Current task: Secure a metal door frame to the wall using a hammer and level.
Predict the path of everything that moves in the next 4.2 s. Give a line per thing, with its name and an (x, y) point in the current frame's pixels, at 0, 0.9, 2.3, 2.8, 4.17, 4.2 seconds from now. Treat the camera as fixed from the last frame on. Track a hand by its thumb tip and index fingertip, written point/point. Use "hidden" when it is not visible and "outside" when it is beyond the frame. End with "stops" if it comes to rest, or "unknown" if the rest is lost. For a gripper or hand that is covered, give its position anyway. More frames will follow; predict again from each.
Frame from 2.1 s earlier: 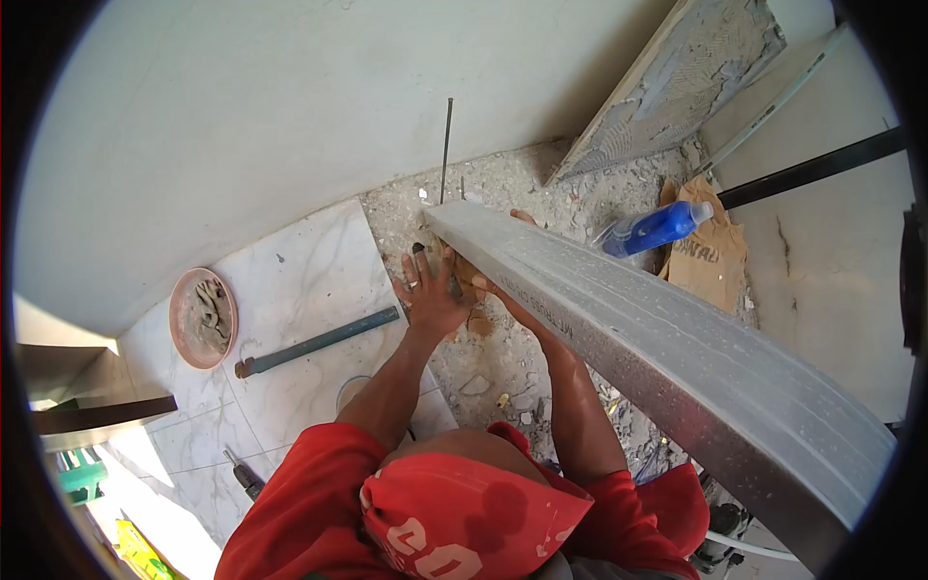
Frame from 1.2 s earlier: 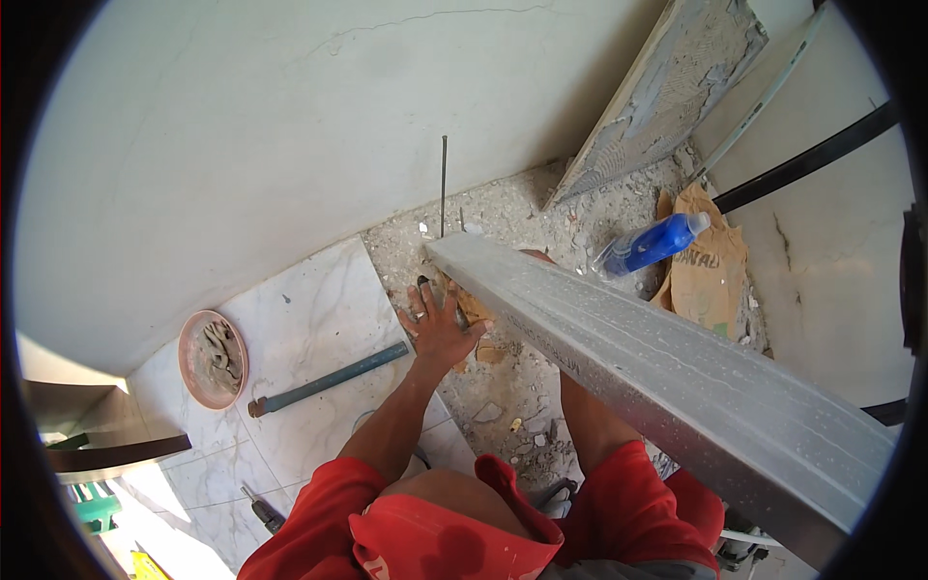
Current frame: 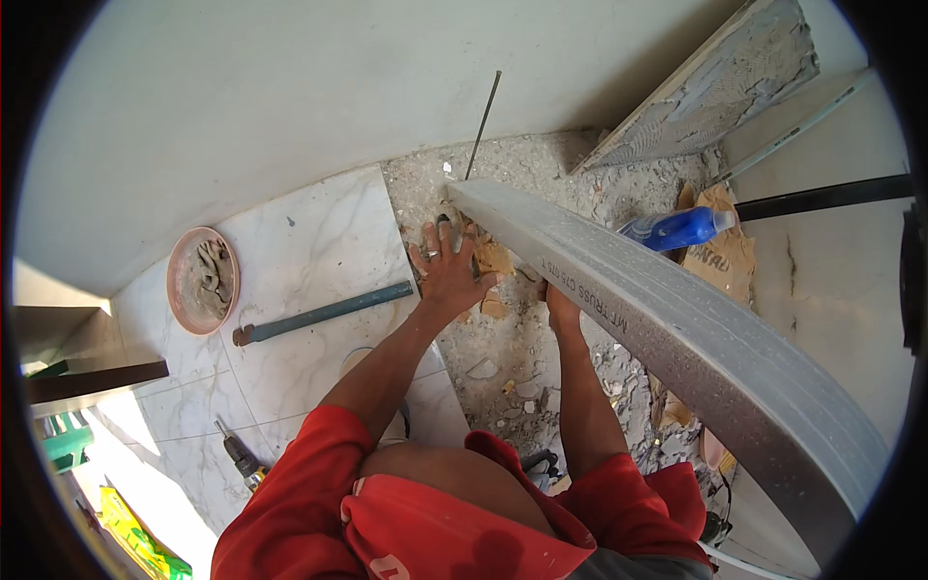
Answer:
teal-handled hammer: (320, 313) (317, 313) (547, 322) (550, 322) hidden hidden
left hand: (500, 275)/(465, 225) (333, 325)/(329, 306) (496, 256)/(506, 251) (493, 257)/(503, 251) (466, 227)/(517, 170) (467, 227)/(521, 172)
right hand: (549, 267)/(549, 269) (343, 308)/(342, 293) (544, 371)/(551, 366) (537, 364)/(545, 368) (618, 390)/(622, 404) (614, 395)/(618, 409)

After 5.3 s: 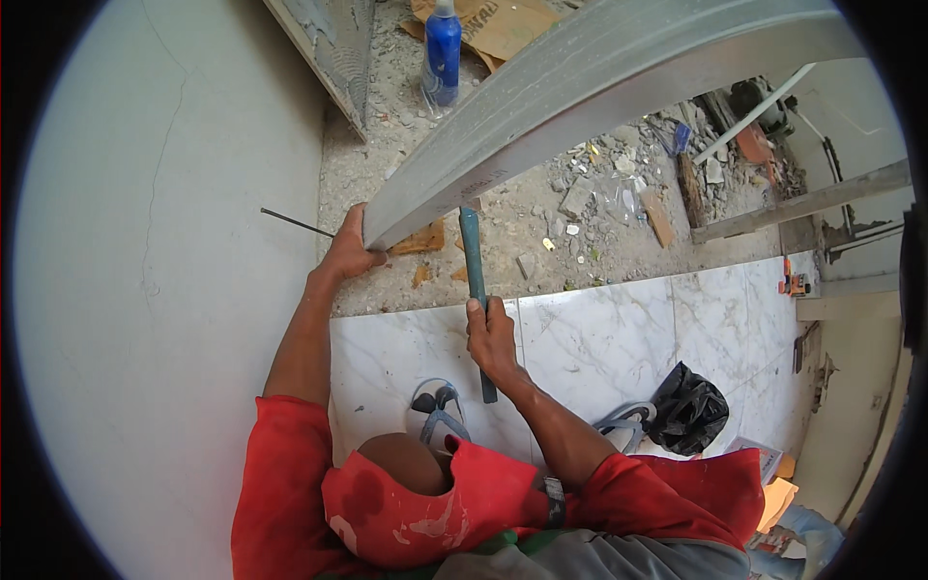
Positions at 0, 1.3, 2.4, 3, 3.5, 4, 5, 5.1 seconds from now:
teal-handled hammer: (476, 283) (482, 288) (497, 293) (475, 305) (514, 268) (564, 272) (578, 249) (492, 248)
left hand: (384, 256)/(370, 204) (383, 257)/(374, 209) (428, 226)/(409, 156) (441, 225)/(407, 151) (441, 231)/(414, 148) (434, 238)/(407, 153) stops
right hand: (472, 299)/(478, 312) (473, 315)/(477, 323) (497, 304)/(497, 321) (475, 321)/(484, 333) (529, 290)/(540, 281) (546, 281)/(547, 263) (548, 259)/(554, 249) (520, 257)/(536, 252)

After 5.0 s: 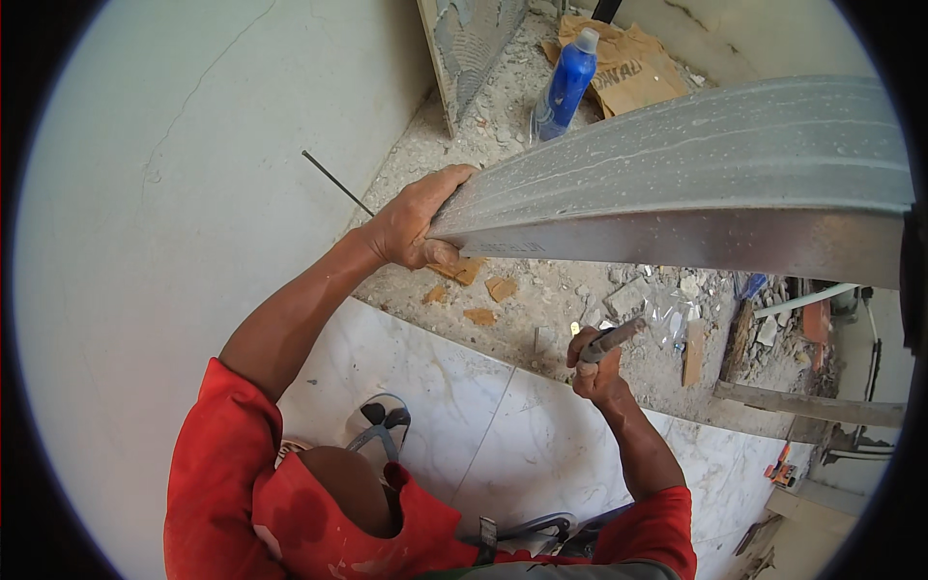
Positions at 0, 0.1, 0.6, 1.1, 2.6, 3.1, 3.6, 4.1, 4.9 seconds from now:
teal-handled hammer: (597, 347) (517, 302) (586, 336) (500, 340) (582, 355) (541, 343) (515, 338) (533, 333) (573, 336)
left hand: (453, 264)/(472, 164) (448, 268)/(472, 168) (449, 261)/(471, 165) (458, 257)/(480, 166) (451, 253)/(475, 162) (452, 256)/(477, 164) (454, 252)/(477, 161) (458, 258)/(478, 166) (412, 227)/(409, 202)
right hand: (562, 342)/(574, 335) (538, 324)/(557, 328) (549, 367)/(534, 363) (480, 367)/(485, 381) (515, 388)/(528, 377) (512, 373)/(520, 377) (500, 372)/(511, 376) (534, 369)/(551, 374) (587, 353)/(601, 346)

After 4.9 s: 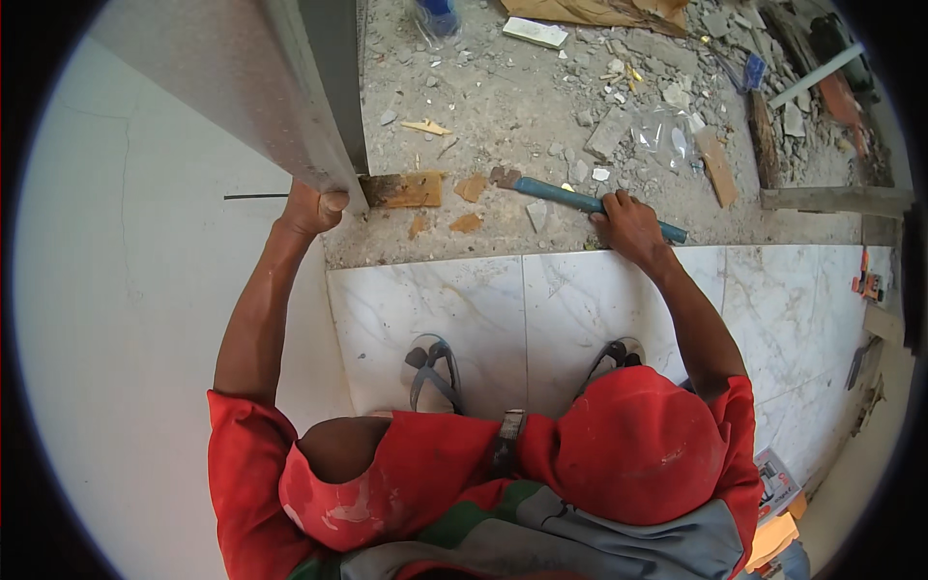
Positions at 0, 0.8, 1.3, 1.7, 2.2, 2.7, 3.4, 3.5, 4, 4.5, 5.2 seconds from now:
teal-handled hammer: (584, 203) (585, 209) (584, 209) (579, 208) (565, 226) (553, 222) (574, 221) stops
left hand: (344, 195)/(345, 173) (363, 203)/(343, 173) (426, 220)/(411, 179) (413, 208)/(404, 170) (409, 208)/(395, 170) (412, 203)/(400, 172) (416, 207)/(386, 174) (416, 204)/(386, 172) (407, 205)/(380, 173) (404, 201)/(377, 174) (423, 202)/(396, 175)
right hand: (597, 215)/(608, 202) (602, 236)/(609, 213) (603, 244)/(610, 223) (610, 229)/(618, 213) (588, 249)/(599, 247) (572, 257)/(585, 246) (778, 329)/(783, 333) (803, 373)/(809, 380) (826, 490)/(820, 501) (827, 497)/(820, 509) unknown

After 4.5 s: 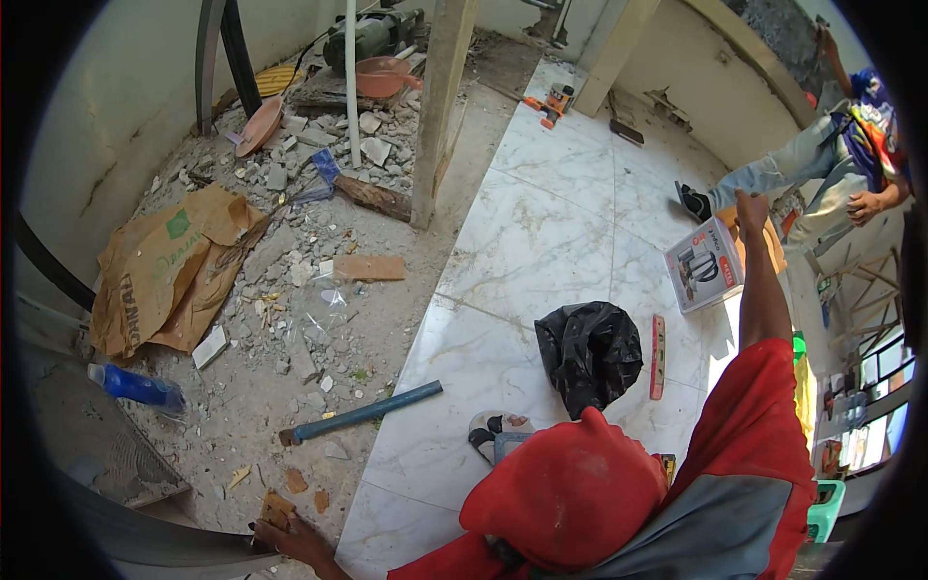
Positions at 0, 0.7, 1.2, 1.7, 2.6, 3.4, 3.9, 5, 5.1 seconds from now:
wooden-handled hatchet: hidden (755, 157) (696, 165) (325, 435) (300, 463) (298, 462) (299, 475) (298, 430) (309, 437)
left hand: (288, 515)/(256, 518) (294, 506)/(262, 509) (299, 509)/(268, 516) (296, 517)/(266, 522) (296, 510)/(275, 513) stops
right hand: (737, 184)/(747, 192) (755, 131)/(751, 144) (689, 156)/(682, 167) (348, 457)/(357, 456) (330, 473)/(334, 455) (323, 459)/(324, 440) (327, 459)/(328, 445) (334, 441)/(337, 424) (336, 443)/(340, 424)

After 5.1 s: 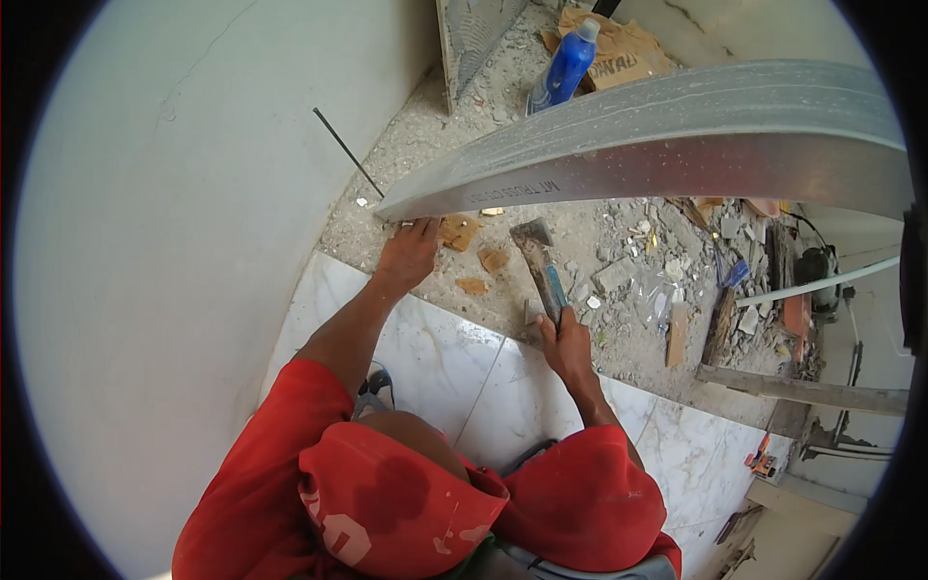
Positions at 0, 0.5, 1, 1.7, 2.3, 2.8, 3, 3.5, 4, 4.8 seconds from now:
wooden-handled hatchet: (544, 277) (510, 288) (516, 267) (542, 280) (550, 282) (506, 277) (527, 277) (526, 262) (507, 266) (548, 280)
right hand: (544, 309)/(557, 311) (525, 311)/(541, 309) (537, 300)/(554, 293) (540, 321)/(559, 320) (545, 329)/(562, 327) (512, 309)/(529, 296) (529, 310)/(545, 314) (527, 301)/(544, 303) (537, 308)/(549, 302) (545, 319)/(561, 314)

